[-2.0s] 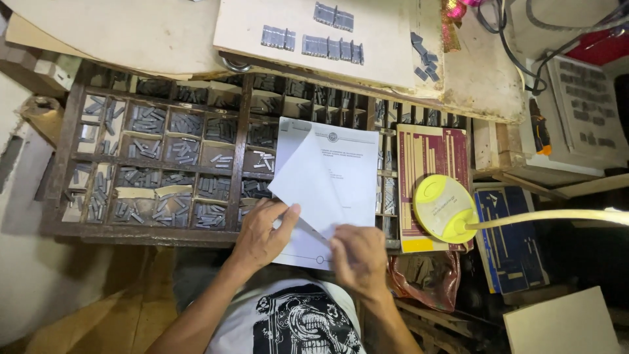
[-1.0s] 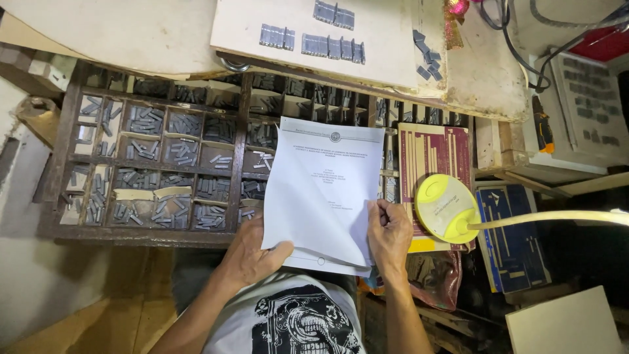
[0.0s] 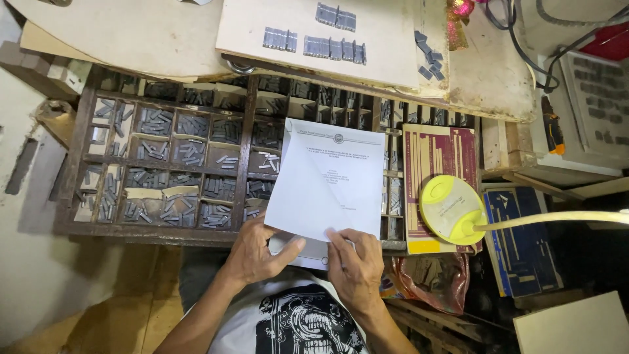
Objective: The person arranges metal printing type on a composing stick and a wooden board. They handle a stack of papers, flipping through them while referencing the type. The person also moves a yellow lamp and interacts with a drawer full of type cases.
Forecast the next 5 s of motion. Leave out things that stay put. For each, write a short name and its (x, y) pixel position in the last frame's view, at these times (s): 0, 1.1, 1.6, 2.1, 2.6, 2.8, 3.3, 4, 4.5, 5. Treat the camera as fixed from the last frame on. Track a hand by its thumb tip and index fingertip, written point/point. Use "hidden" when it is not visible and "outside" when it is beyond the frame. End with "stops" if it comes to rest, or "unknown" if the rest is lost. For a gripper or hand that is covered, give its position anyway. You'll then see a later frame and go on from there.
left hand: (302, 242)/(299, 243) (293, 226)/(293, 223) (297, 224)/(287, 245) (295, 219)/(295, 234) (290, 238)/(278, 233) (289, 234)/(284, 226) (286, 231)/(269, 223) (284, 230)/(274, 221) (281, 235)/(272, 223) (280, 236)/(282, 218)
right hand: (329, 242)/(331, 230) (333, 240)/(336, 241) (384, 206)/(385, 200) (382, 202)/(385, 195) (333, 242)/(335, 233) (318, 259)/(318, 251) (376, 209)/(379, 213) (376, 217)/(377, 212) (335, 256)/(330, 247) (330, 258)/(326, 247)

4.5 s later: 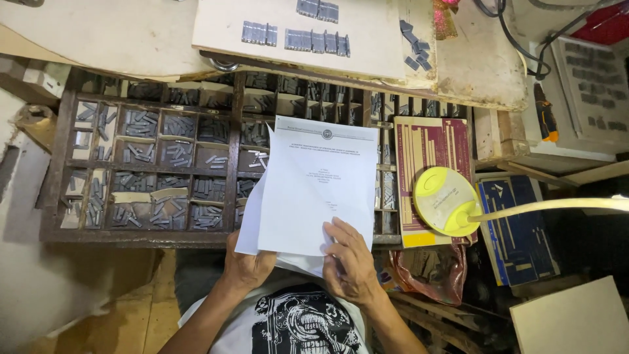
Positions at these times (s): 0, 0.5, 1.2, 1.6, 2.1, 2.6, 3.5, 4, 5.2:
stack of printed white papers: (316, 193) (317, 193) (318, 194) (315, 199) (319, 199) (319, 198) (337, 203) (359, 197) (358, 176)
left hand: (274, 237)/(264, 225) (273, 238)/(275, 219) (267, 236)/(272, 224) (273, 233)/(271, 230) (273, 232)/(270, 236) (273, 233)/(269, 234) (304, 246)/(298, 222) (285, 194)/(277, 200) (243, 208)/(241, 188)
right hand: (329, 256)/(324, 247) (324, 258)/(320, 247) (323, 258)/(320, 248) (363, 225)/(362, 216) (372, 213)/(386, 197) (375, 211)/(383, 198) (383, 212)/(375, 194) (402, 225)/(407, 212) (410, 183)/(424, 173)

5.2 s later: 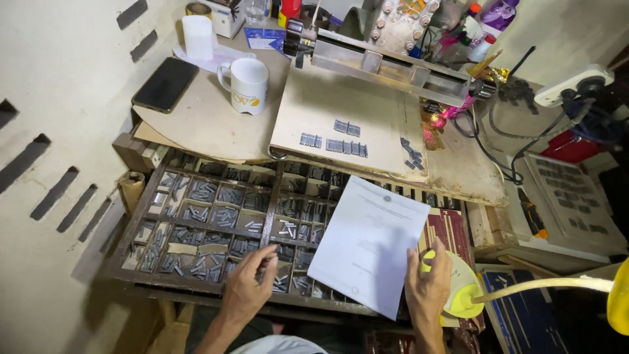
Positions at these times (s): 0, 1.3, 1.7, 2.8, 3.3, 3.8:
left hand: (275, 262)/(275, 245) (330, 152)/(343, 129) (335, 153)/(347, 126) (324, 142)/(345, 134) (331, 146)/(332, 143) (342, 148)/(343, 144)
right hand: (413, 254)/(423, 247) (376, 281)/(379, 271) stops

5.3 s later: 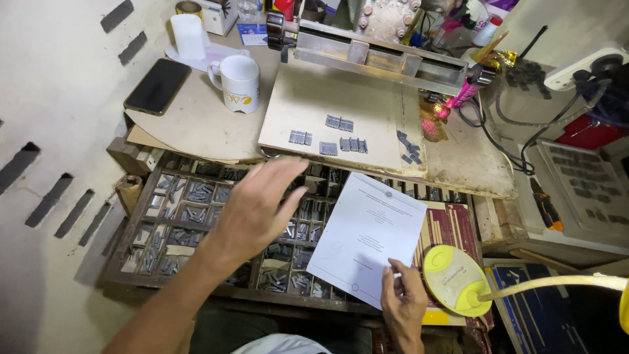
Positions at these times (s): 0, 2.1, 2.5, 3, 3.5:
wooden type case drawer: (263, 236) (273, 231) (284, 198) (294, 187) (294, 182)
yellow gooseneck desk lamp: (457, 281) (457, 281) (450, 210) (449, 202) (443, 201)
left hand: (302, 194)/(308, 166) (159, 229)/(171, 208) (184, 176)/(188, 178) (167, 168)/(169, 162) (164, 158)/(169, 156)
right hand: (387, 272)/(386, 263) (488, 306)/(476, 290) (483, 264)/(470, 252) (479, 238)/(464, 229) (481, 228)/(457, 217)

